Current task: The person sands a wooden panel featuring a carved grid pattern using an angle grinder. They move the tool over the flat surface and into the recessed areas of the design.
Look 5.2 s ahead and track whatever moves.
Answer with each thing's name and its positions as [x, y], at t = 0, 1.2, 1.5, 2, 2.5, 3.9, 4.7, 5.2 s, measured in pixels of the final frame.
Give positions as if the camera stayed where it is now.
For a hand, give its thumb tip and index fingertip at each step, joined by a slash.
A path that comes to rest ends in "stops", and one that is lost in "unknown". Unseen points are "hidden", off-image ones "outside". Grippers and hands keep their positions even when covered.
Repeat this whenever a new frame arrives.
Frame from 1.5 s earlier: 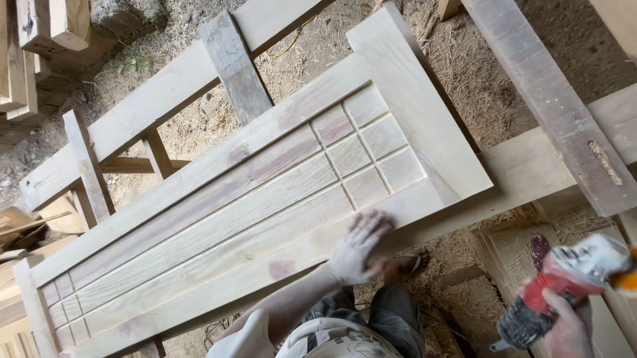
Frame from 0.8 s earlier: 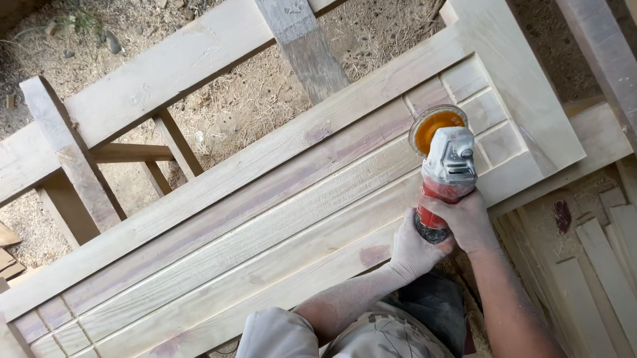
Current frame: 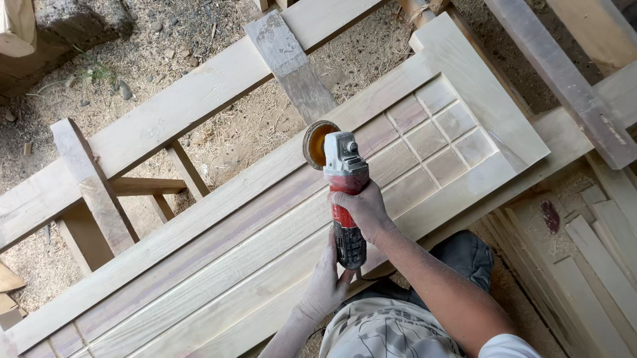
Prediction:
red and silver angle grinder: [345, 185] [434, 144] [416, 158] [334, 187] [352, 158] [428, 101] [427, 90] [457, 80]
left hand: [350, 269]/[331, 225] [453, 229]/[432, 195] [439, 229]/[419, 204] [330, 208]/[346, 200] [345, 174]/[359, 172] [420, 110]/[429, 124] [418, 103]/[427, 114] [446, 93]/[460, 115]
right hand: [334, 196]/[336, 188] [428, 153]/[426, 145] [405, 171]/[406, 163] [326, 195]/[337, 181] [347, 159]/[358, 150] [426, 96]/[434, 97] [423, 89]/[430, 89] [455, 76]/[459, 80]

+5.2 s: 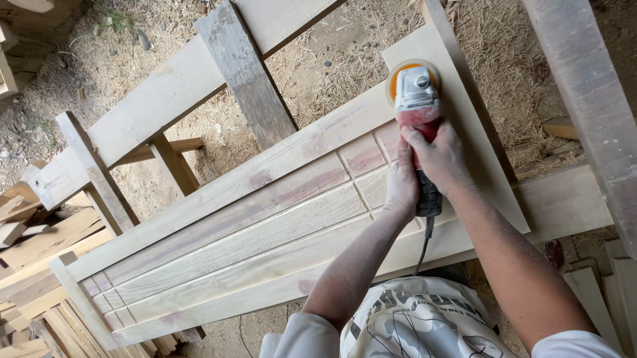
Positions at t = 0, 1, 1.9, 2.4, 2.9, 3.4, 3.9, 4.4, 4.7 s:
red and silver angle grinder: [419, 124] [336, 167] [298, 175] [371, 139] [343, 161] [294, 192] [359, 165] [396, 140] [341, 164]
left hand: [398, 143]/[426, 158] [323, 188]/[354, 182] [291, 198]/[323, 187] [356, 160]/[386, 162] [328, 182]/[362, 186] [282, 214]/[312, 206] [343, 184]/[376, 187] [379, 160]/[403, 179] [329, 185]/[361, 195]
right hand: [403, 132]/[423, 123] [323, 177]/[344, 165] [287, 187]/[307, 172] [354, 148]/[372, 133] [326, 172]/[346, 160] [277, 205]/[298, 189] [344, 175]/[363, 162] [376, 147]/[391, 137] [323, 177]/[341, 163]

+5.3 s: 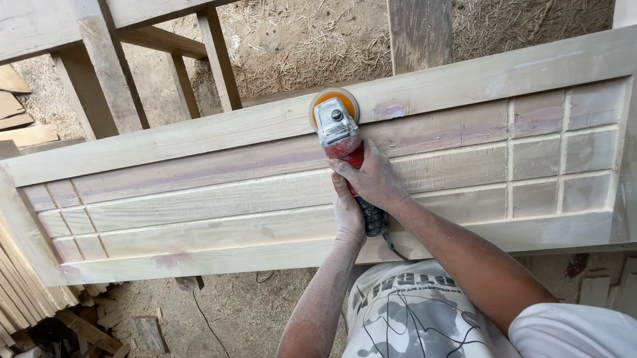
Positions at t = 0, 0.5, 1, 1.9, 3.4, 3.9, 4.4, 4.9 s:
red and silver angle grinder: [345, 152] [425, 146] [381, 142] [423, 124] [301, 150] [410, 134] [271, 165] [354, 152]
left hand: [336, 177]/[360, 173] [408, 168]/[425, 171] [363, 164]/[381, 164] [404, 145]/[419, 156] [292, 174]/[320, 175] [395, 158]/[401, 173] [261, 186]/[288, 182] [339, 175]/[360, 178]
right hand: [336, 163]/[355, 150] [413, 154]/[424, 141] [365, 151]/[378, 137] [410, 130]/[422, 120] [280, 160]/[302, 143] [392, 137]/[399, 129] [251, 173]/[277, 158] [337, 160]/[354, 147]

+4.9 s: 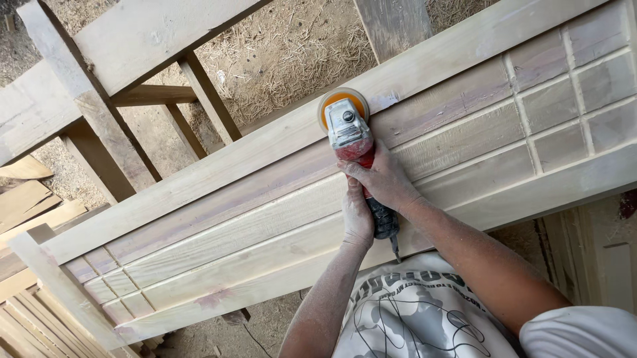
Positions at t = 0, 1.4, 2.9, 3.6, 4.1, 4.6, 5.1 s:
red and silver angle grinder: [356, 152] [198, 223] [197, 221] [193, 215] [293, 167] [309, 155] [172, 221]
left hand: [347, 178]/[370, 175] [197, 248]/[228, 231] [194, 244]/[231, 234] [192, 236]/[229, 228] [285, 192]/[315, 194] [305, 181]/[327, 189] [174, 242]/[212, 235]
right hand: [341, 166]/[355, 147] [179, 241]/[199, 220] [178, 235]/[193, 218] [170, 232]/[189, 210] [275, 179]/[290, 167] [290, 167]/[302, 154] [152, 239]/[168, 219]

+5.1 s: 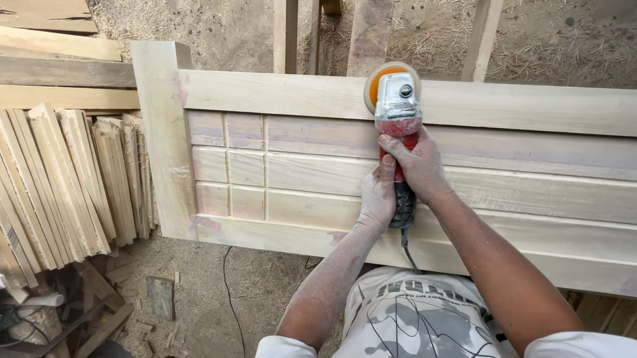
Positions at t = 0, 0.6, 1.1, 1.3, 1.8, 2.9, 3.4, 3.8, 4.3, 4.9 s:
red and silver angle grinder: [398, 132] [372, 133] [509, 136] [457, 131] [271, 145] [327, 130] [188, 117] [214, 117] [315, 125] [289, 125]
left hand: [387, 158]/[403, 170] [359, 158]/[379, 171] [494, 161]/[480, 173] [450, 157]/[444, 175] [264, 168]/[293, 179] [314, 151]/[331, 166] [180, 141]/[219, 150] [203, 140]/[239, 149] [299, 146]/[320, 165] [278, 148]/[299, 164]
right hand: [384, 141]/[393, 128] [354, 140]/[368, 128] [492, 135]/[488, 124] [447, 135]/[448, 121] [250, 151]/[265, 139] [302, 131]/[318, 125] [159, 124]/[186, 114] [182, 122]/[214, 110] [293, 126]/[316, 117] [266, 127]/[282, 119]

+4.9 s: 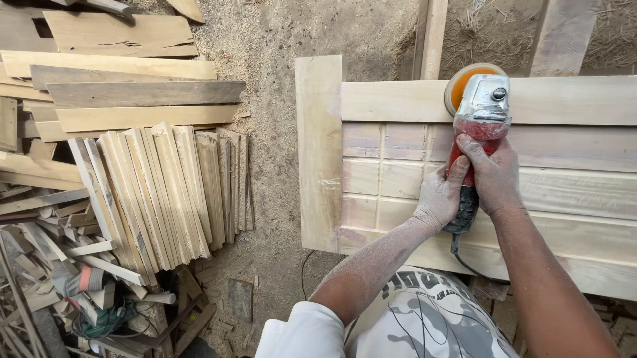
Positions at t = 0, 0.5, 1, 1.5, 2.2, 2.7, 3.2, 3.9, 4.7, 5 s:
red and silver angle grinder: [477, 136] [346, 135] [386, 139] [379, 144] [425, 145] [397, 144] [528, 141] outside [377, 128] [405, 135]
left hand: [465, 162]/[466, 178] [339, 158]/[364, 165] [372, 161]/[391, 175] [366, 169]/[386, 181] [411, 168]/[419, 184] [380, 167]/[399, 176] [511, 165]/[511, 182] outside/[613, 187] [367, 155]/[393, 162] [393, 160]/[416, 166]
right hand: [463, 140]/[469, 130] [330, 141]/[347, 129] [363, 142]/[378, 136] [356, 149]/[373, 141] [407, 146]/[418, 143] [377, 150]/[395, 138] [517, 147]/[530, 136] outside [360, 138]/[375, 123] [389, 143]/[407, 128]

